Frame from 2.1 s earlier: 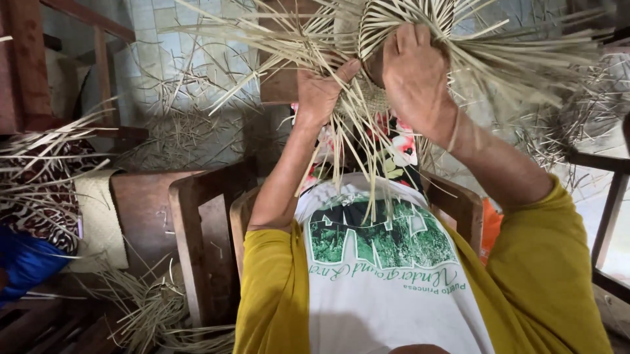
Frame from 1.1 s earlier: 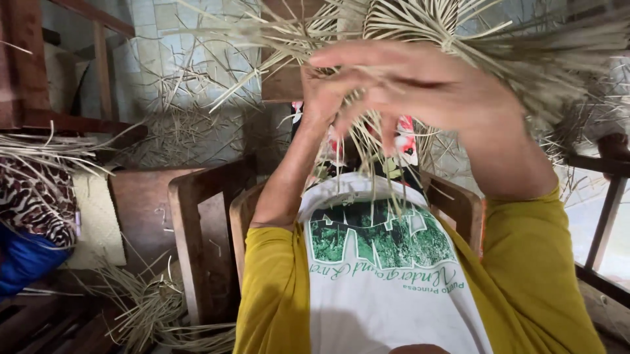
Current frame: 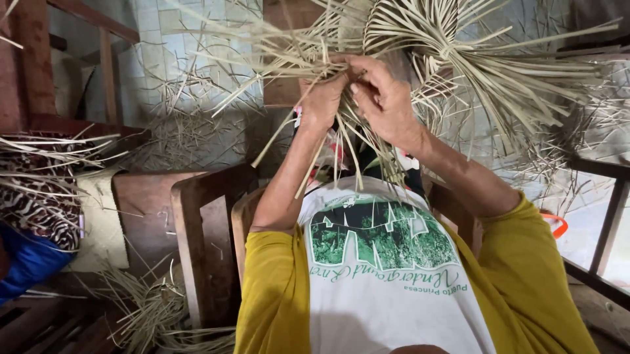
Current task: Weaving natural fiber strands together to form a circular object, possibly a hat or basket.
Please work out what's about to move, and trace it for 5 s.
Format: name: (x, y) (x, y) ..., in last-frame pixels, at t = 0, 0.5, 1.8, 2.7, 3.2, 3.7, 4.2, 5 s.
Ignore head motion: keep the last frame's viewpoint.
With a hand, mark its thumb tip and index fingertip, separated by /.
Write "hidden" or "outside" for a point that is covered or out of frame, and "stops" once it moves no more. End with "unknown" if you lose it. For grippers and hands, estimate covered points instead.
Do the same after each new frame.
partly woven straw basket with loose strands: (384, 55) (383, 58) (372, 62) stops
left hand: (356, 66)/(363, 70) (355, 66)/(305, 77) (328, 106)/(331, 105) (323, 109)/(323, 104) (332, 103)/(325, 99) (329, 106)/(332, 104) (331, 99)/(320, 121) (334, 99)/(334, 95)
right hand: (355, 85)/(351, 65) (306, 142)/(321, 150) (361, 98)/(372, 117) (317, 110)/(317, 104) (323, 105)/(318, 94) (331, 99)/(334, 108) (316, 100)/(322, 89) (340, 81)/(338, 82)

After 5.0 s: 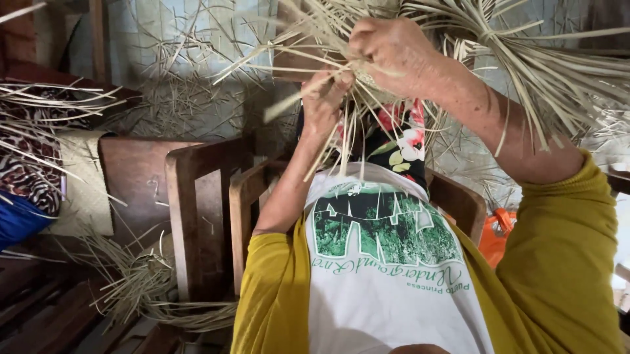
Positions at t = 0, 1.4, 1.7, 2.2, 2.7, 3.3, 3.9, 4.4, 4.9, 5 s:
left hand: (350, 79)/(352, 74) (344, 74)/(347, 83) (353, 72)/(339, 90) (354, 78)/(352, 88) (348, 68)/(355, 69) (360, 68)/(356, 77) (357, 76)/(350, 67) (355, 70)/(356, 70) (351, 63)/(353, 67) (349, 66)/(352, 76)
right hand: (359, 60)/(356, 61) (361, 72)/(351, 80) (359, 78)/(352, 74) (339, 56)/(349, 54) (369, 79)/(354, 77) (365, 68)/(359, 70) (349, 59)/(349, 63) (360, 75)/(356, 71) (372, 73)/(356, 75) (365, 77)/(355, 73)

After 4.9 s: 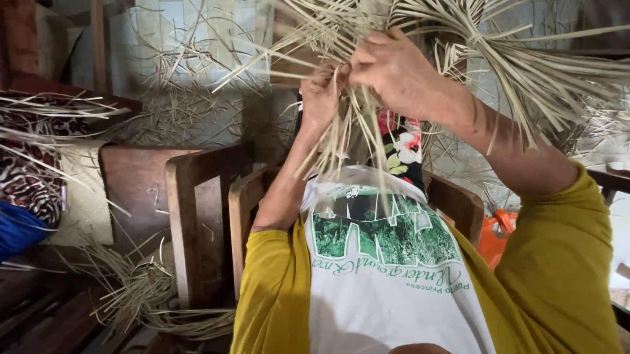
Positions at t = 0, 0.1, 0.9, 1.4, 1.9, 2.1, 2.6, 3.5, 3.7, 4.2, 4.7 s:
left hand: (347, 69)/(349, 73) (345, 71)/(348, 81) (357, 70)/(357, 63) (358, 72)/(340, 83) (360, 68)/(358, 74) (352, 72)/(351, 74) (358, 71)/(352, 65) (361, 60)/(363, 54) (362, 63)/(366, 53) (366, 59)/(360, 64) (360, 54)/(364, 60)
right hand: (368, 78)/(352, 80) (361, 82)/(351, 78) (343, 66)/(356, 60) (363, 51)/(366, 52) (360, 55)/(355, 59) (352, 53)/(352, 52) (354, 58)/(366, 58) (351, 52)/(357, 41) (358, 60)/(363, 47) (351, 35)/(358, 38) (367, 62)/(368, 58)

